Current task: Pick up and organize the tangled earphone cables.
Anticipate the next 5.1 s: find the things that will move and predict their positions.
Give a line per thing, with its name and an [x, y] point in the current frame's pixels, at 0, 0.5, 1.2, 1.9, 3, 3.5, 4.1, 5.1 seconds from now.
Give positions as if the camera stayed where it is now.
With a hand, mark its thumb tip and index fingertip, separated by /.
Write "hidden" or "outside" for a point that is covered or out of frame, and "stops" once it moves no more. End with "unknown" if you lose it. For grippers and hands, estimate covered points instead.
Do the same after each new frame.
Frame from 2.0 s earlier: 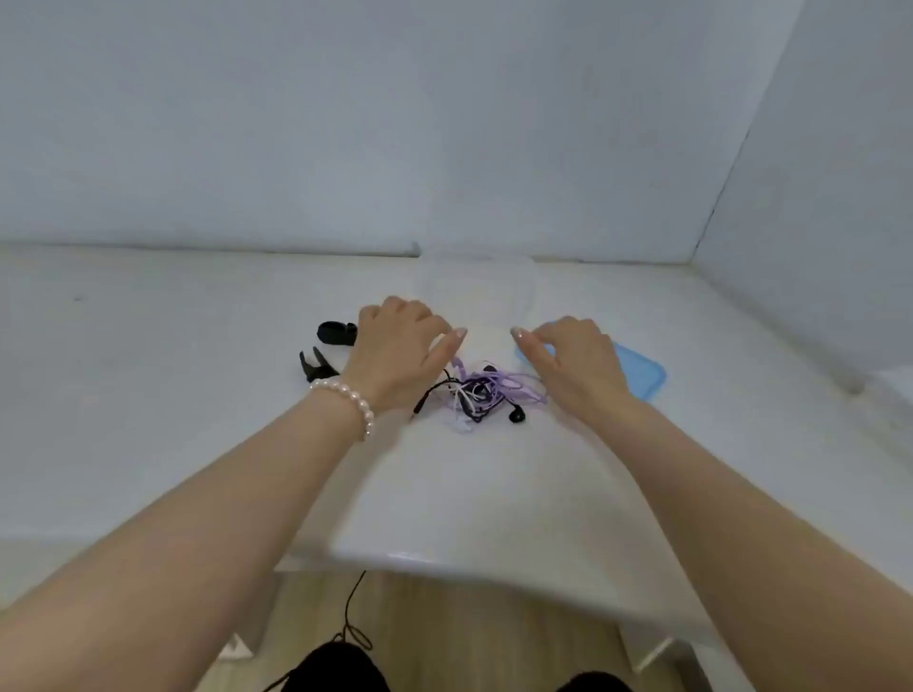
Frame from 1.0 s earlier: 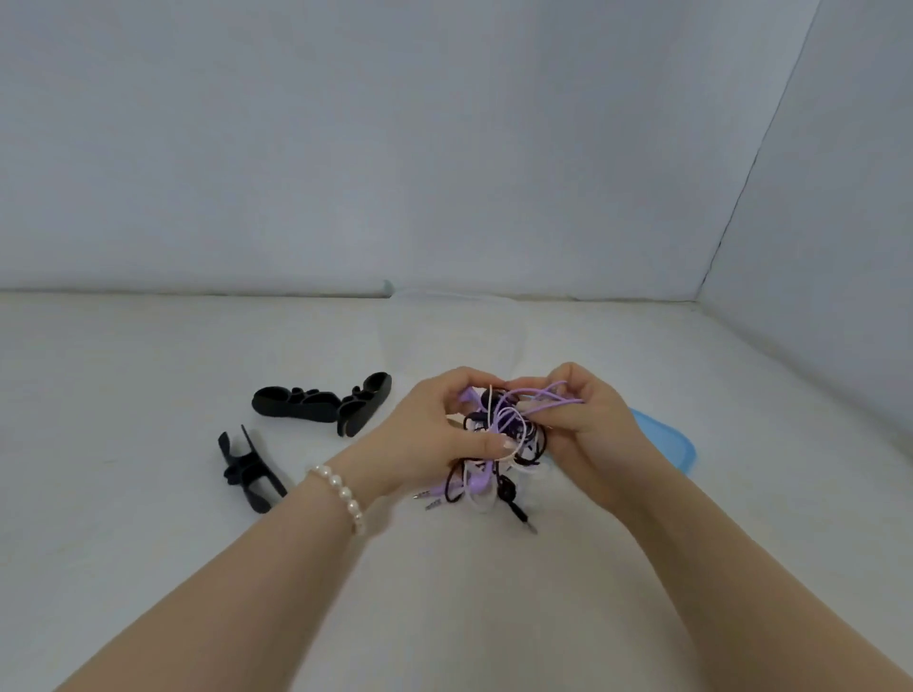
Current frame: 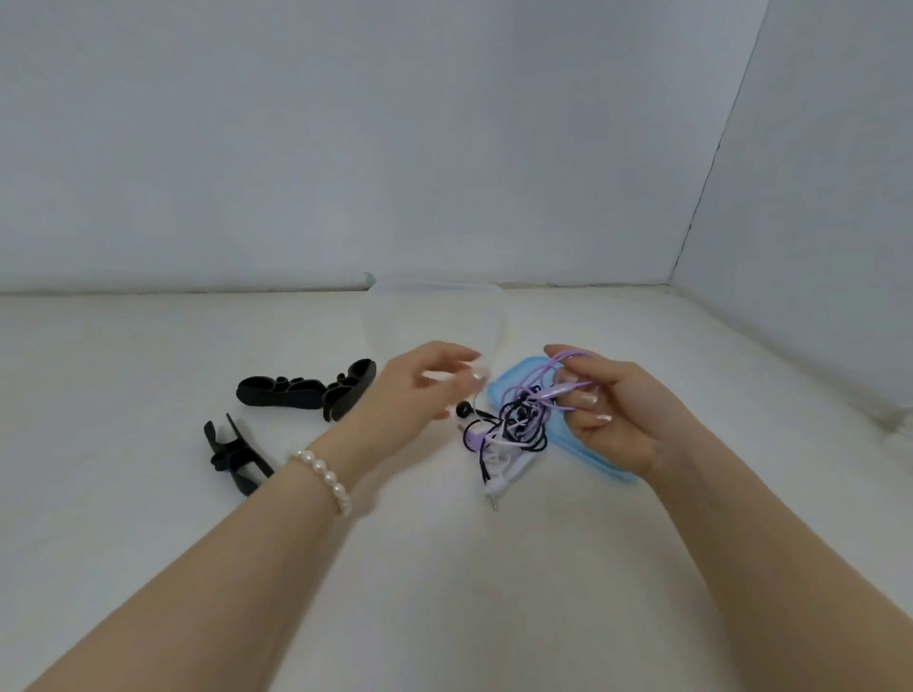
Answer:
tangled bundle of purple, black and white earphones: [511, 424] [475, 388] [488, 389] [474, 375] [475, 390] [497, 368] [486, 388] [496, 410]
left hand: [494, 380]/[485, 361] [481, 376]/[480, 371] [463, 353]/[478, 389] [456, 375]/[466, 372] [448, 355]/[446, 375] [461, 359]/[447, 375] [450, 346]/[446, 370] [469, 414]/[463, 382]
right hand: [558, 367]/[546, 353] [580, 350]/[570, 321] [530, 378]/[542, 368] [488, 401]/[492, 398] [519, 438]/[522, 433] [563, 336]/[561, 350] [523, 359]/[531, 376] [549, 354]/[540, 373]

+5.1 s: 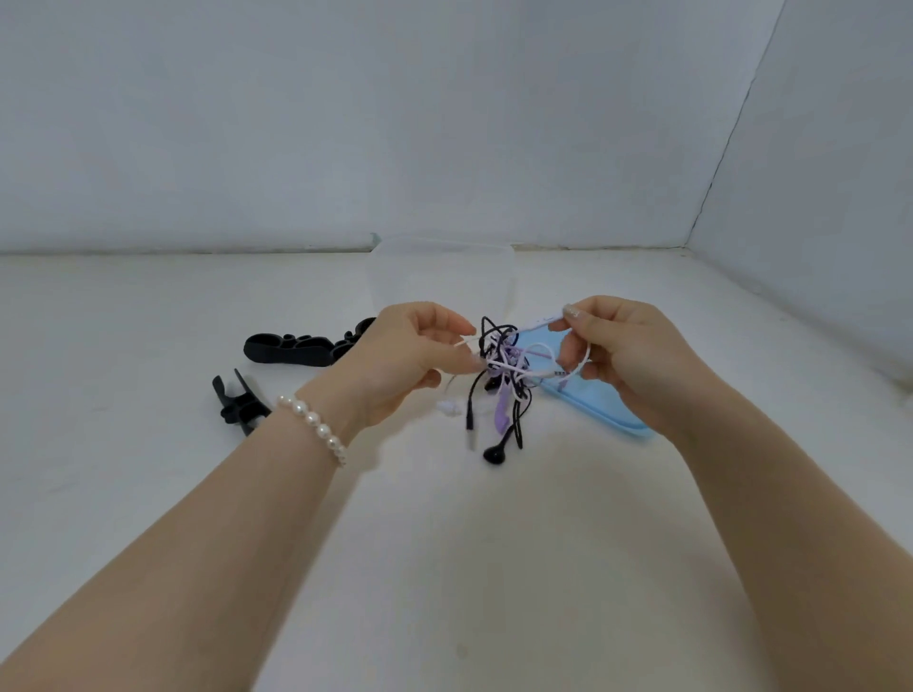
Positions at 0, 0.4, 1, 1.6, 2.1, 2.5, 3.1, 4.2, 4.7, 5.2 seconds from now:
tangled bundle of purple, black and white earphones: [506, 367] [509, 370] [528, 360] [506, 372] [510, 371] [525, 379] [552, 347] [524, 385] [525, 379] [528, 364]
left hand: [478, 370]/[473, 338] [502, 365]/[490, 370] [466, 346]/[480, 331] [472, 345]/[462, 349] [477, 317]/[488, 326] [491, 335]/[493, 331] [537, 348]/[510, 341] [505, 352]/[501, 363] [500, 346]/[492, 346] [546, 377]/[514, 352]
right hand: [562, 310]/[552, 328] [566, 312]/[552, 328] [586, 310]/[581, 322] [559, 326]/[552, 314] [523, 335]/[537, 349] [519, 388]/[512, 324] [561, 304]/[563, 324] [556, 316]/[551, 304] [532, 343]/[539, 344] [533, 331]/[545, 329]

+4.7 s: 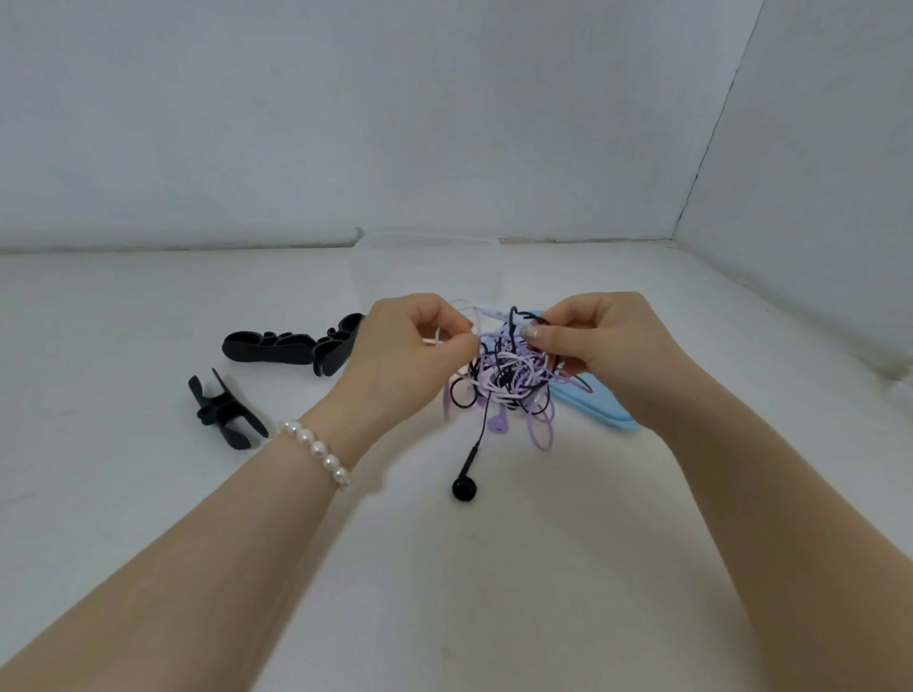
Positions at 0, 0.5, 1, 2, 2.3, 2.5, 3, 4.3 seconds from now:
tangled bundle of purple, black and white earphones: [511, 374] [513, 359] [487, 326] [493, 322] [492, 329] [489, 319] [479, 318] [498, 313]
left hand: [485, 340]/[477, 340] [532, 371]/[499, 346] [476, 319]/[488, 316] [480, 340]/[458, 295] [478, 318]/[463, 281] [480, 359]/[475, 273] [451, 284]/[461, 287] [488, 336]/[488, 279]
right hand: [518, 337]/[525, 337] [518, 324]/[530, 323] [563, 293]/[555, 264] [524, 332]/[529, 331] [539, 312]/[542, 312] [509, 334]/[517, 322] [518, 344]/[513, 324] [517, 303]/[536, 310]

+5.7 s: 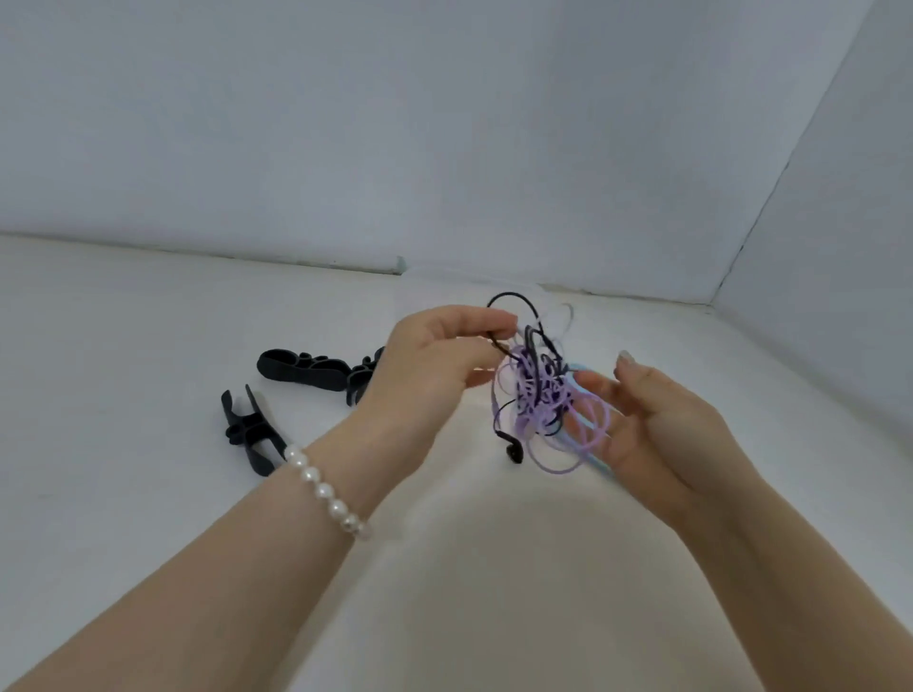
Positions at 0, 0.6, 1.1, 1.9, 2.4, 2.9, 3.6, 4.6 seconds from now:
tangled bundle of purple, black and white earphones: [539, 388] [530, 430] [543, 427] [589, 426] [567, 419] [570, 414] [564, 426] [501, 389]
left hand: [509, 355]/[521, 326] [499, 355]/[524, 347] [519, 342]/[537, 307] [477, 355]/[494, 312] [538, 388]/[543, 372] [526, 370]/[543, 369] [564, 377]/[513, 407] [487, 350]/[518, 370]
right hand: [611, 345]/[577, 368] [546, 418]/[558, 392] [508, 414]/[504, 391] [585, 373]/[552, 393] [580, 407]/[549, 360] [607, 375]/[630, 349] [604, 372]/[621, 361] [616, 353]/[609, 351]

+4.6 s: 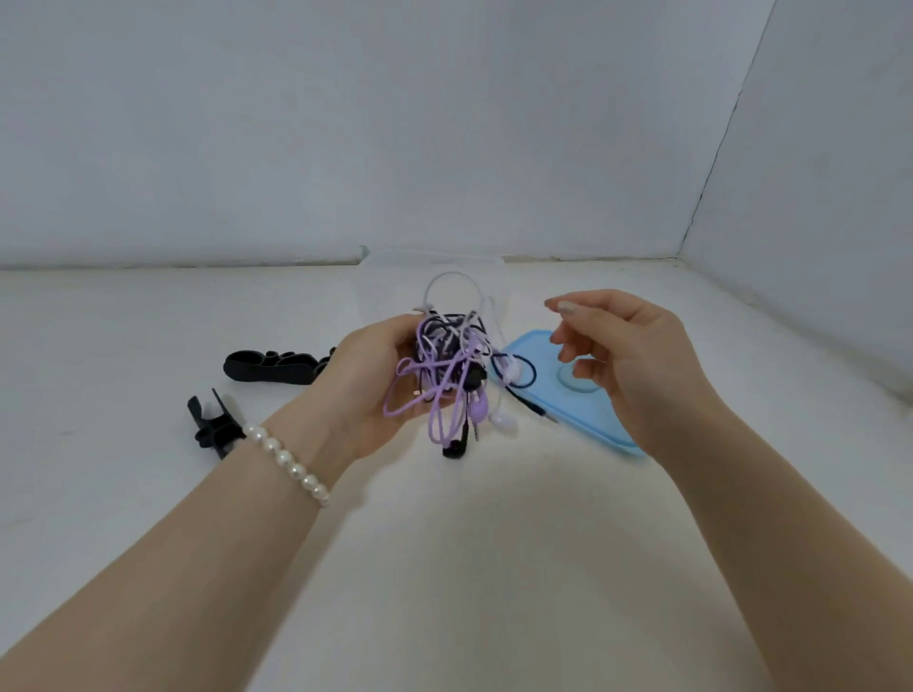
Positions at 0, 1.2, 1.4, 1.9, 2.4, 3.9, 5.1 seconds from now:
tangled bundle of purple, black and white earphones: [452, 360] [504, 390] [503, 396] [513, 416] [503, 385] [502, 325] [509, 341]
left hand: [435, 324]/[466, 339] [507, 347]/[494, 339] [486, 355]/[483, 365] [500, 365]/[505, 365] [445, 360]/[451, 354] [470, 363]/[486, 328] [502, 351]/[499, 361]
right hand: [557, 309]/[548, 308] [514, 357]/[510, 346] [525, 361]/[516, 352] [512, 374]/[527, 360] [592, 337]/[582, 307] [551, 303]/[566, 282] [548, 336]/[540, 335]

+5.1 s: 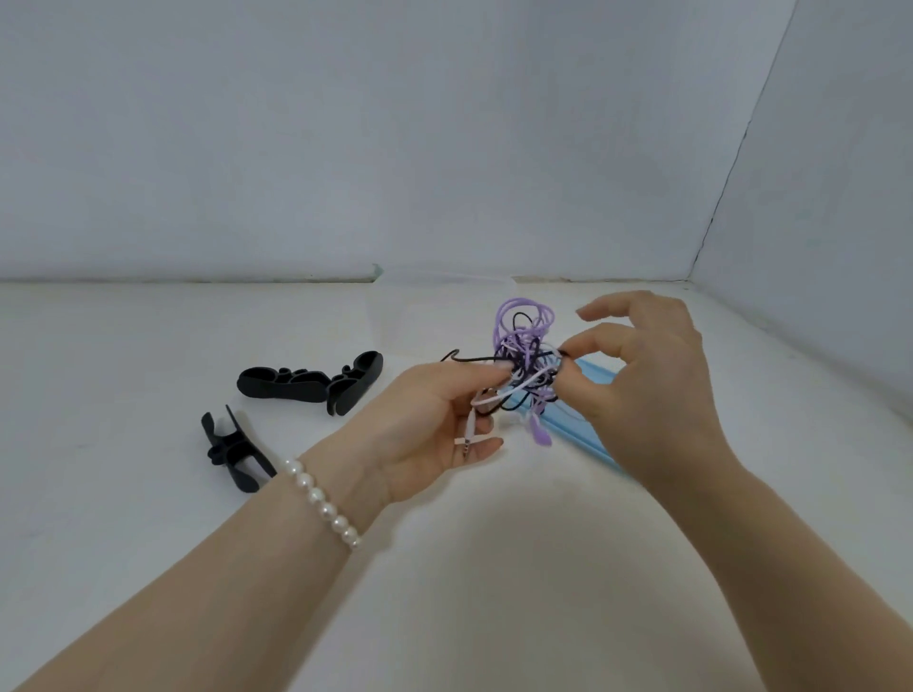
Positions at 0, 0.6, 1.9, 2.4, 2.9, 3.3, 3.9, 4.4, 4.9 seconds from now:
tangled bundle of purple, black and white earphones: [524, 364] [520, 386] [529, 435] [516, 440] [512, 444] [487, 373] [502, 340] [521, 357] [511, 371]
left hand: [517, 374]/[514, 384] [496, 354]/[460, 302] [502, 414]/[504, 403] [499, 415]/[475, 412] [507, 437]/[487, 432] [464, 355]/[469, 356] [440, 350]/[460, 353] [470, 370]/[484, 372] [517, 383]/[487, 358]
right hand: [563, 360]/[554, 358] [559, 370]/[554, 373] [580, 327]/[546, 349] [615, 304]/[556, 327] [664, 299]/[633, 285] [586, 378]/[594, 420] [590, 325]/[620, 366] [523, 361]/[533, 360] [561, 341]/[564, 352]

